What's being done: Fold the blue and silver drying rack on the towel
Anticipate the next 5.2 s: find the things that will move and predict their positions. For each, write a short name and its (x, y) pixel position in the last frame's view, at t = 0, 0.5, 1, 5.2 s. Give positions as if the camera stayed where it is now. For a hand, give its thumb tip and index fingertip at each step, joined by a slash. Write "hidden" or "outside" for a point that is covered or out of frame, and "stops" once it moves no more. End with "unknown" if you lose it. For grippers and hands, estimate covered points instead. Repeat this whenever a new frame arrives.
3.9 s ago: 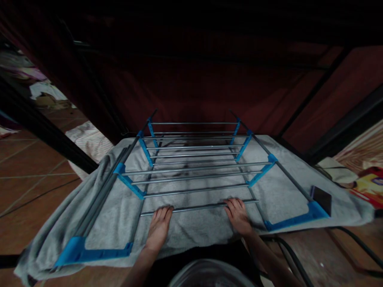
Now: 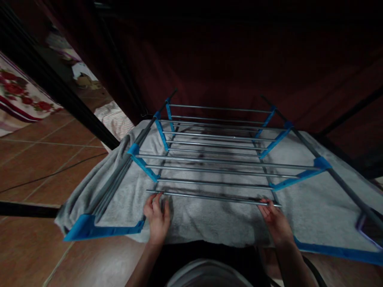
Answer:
silver metal rod: (212, 198) (211, 200) (210, 197) (209, 183)
left hand: (167, 203)/(163, 194) (160, 196)/(155, 190) (151, 189)/(152, 186) (157, 184)/(156, 185)
right hand: (269, 203)/(268, 203) (270, 201)/(267, 201) (269, 201)/(267, 200) (267, 185)/(267, 186)

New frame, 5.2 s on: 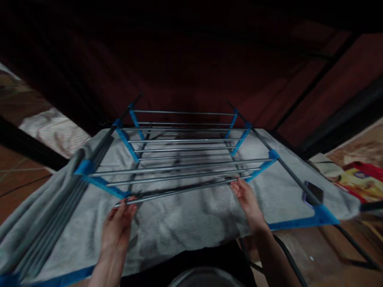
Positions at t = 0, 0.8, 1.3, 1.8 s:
left hand: (126, 204)/(124, 206) (126, 197)/(125, 197) (126, 194)/(127, 196) (123, 196)/(123, 203)
right hand: (238, 181)/(239, 181) (234, 182)/(233, 182) (197, 195)/(195, 194) (151, 201)/(141, 194)

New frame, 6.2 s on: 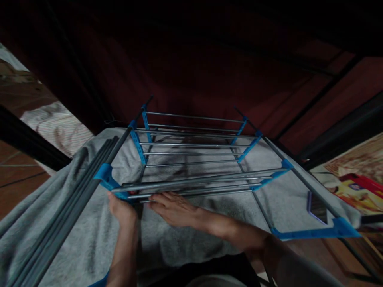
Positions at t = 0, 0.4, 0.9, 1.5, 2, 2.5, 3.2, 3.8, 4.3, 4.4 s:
left hand: (107, 194)/(124, 196) (120, 191)/(110, 184) (123, 185)/(116, 179) (119, 184)/(118, 182) stops
right hand: (157, 210)/(148, 206) (176, 203)/(163, 200) (172, 186)/(164, 180) (169, 183)/(164, 177) (168, 181)/(164, 176) (167, 181)/(164, 177) (168, 180)/(166, 180) (167, 181)/(165, 180) (164, 184)/(162, 177) (164, 182)/(165, 178)

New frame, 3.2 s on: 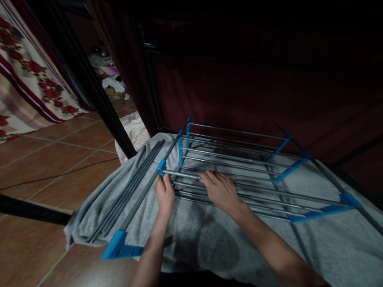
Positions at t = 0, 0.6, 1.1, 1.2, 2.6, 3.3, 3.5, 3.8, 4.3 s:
blue and silver drying rack: (229, 171) (230, 172) (229, 172) (229, 173) (239, 171) (228, 172) stops
right hand: (203, 181)/(201, 182) (202, 182)/(200, 181) (200, 184)/(198, 178) (200, 183)/(201, 179) (199, 198)/(193, 190) (203, 191)/(193, 186) (195, 190)/(190, 185) (194, 190)/(186, 183) (192, 190)/(187, 187)

